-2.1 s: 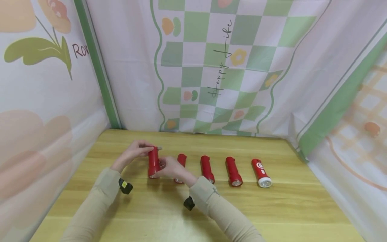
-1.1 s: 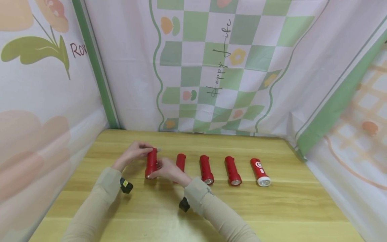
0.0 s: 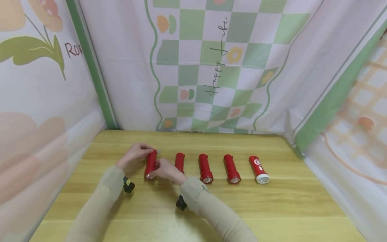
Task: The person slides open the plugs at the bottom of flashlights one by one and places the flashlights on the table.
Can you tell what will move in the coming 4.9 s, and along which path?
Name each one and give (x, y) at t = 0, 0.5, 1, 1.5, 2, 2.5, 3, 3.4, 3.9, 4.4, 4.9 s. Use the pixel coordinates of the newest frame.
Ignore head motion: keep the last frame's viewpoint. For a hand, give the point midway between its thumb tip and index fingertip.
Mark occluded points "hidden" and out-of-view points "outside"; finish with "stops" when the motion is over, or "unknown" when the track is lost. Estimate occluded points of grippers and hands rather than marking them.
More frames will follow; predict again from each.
right hand: (156, 172) (157, 172) (157, 172) (158, 172) (158, 171) (159, 169) (165, 163) (170, 159) (178, 157) (184, 158) (187, 165)

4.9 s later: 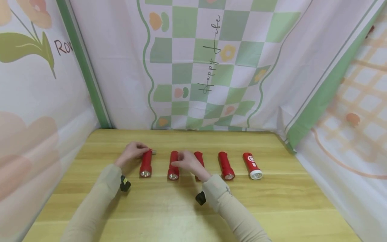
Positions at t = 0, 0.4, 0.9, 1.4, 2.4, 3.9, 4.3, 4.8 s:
left hand: (157, 150) (156, 149) (156, 150) (156, 150) (156, 147) (179, 148) (181, 150) (183, 152)
right hand: (182, 163) (183, 162) (183, 166) (181, 170) stops

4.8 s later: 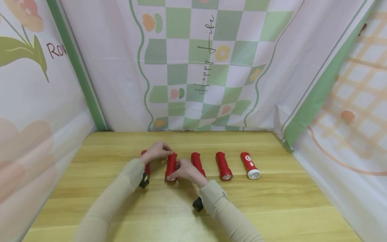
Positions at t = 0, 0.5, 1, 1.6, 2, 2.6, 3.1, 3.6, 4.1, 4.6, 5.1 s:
red flashlight: (171, 167) (171, 167) (171, 167) (171, 165) (173, 163) (174, 160) (175, 159) (175, 157) (175, 155) (177, 153) (179, 153)
left hand: (180, 153) (181, 154) (181, 154) (180, 151) (182, 150) (182, 147) (182, 144) (183, 142) (182, 140) stops
right hand: (177, 173) (177, 173) (177, 172) (177, 169) (179, 168) (180, 166) (181, 166) (183, 163) (185, 159) (186, 155) (187, 154)

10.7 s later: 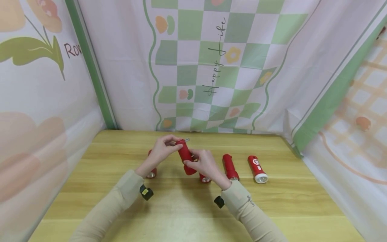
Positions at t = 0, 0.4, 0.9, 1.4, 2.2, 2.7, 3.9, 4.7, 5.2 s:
red flashlight: (186, 157) (185, 157) (184, 157) (184, 157) (182, 157) (181, 158) (178, 161) stops
left hand: (190, 143) (190, 143) (190, 143) (189, 143) (188, 143) (188, 143) (185, 147) stops
right hand: (193, 157) (192, 157) (191, 158) (191, 158) (190, 159) (188, 160) (184, 165) stops

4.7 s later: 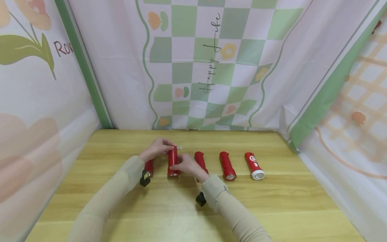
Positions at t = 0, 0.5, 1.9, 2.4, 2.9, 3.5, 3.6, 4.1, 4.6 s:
right hand: (179, 164) (180, 164) (182, 165) (182, 165) (185, 163) (192, 156) (193, 155) (201, 154) (207, 154)

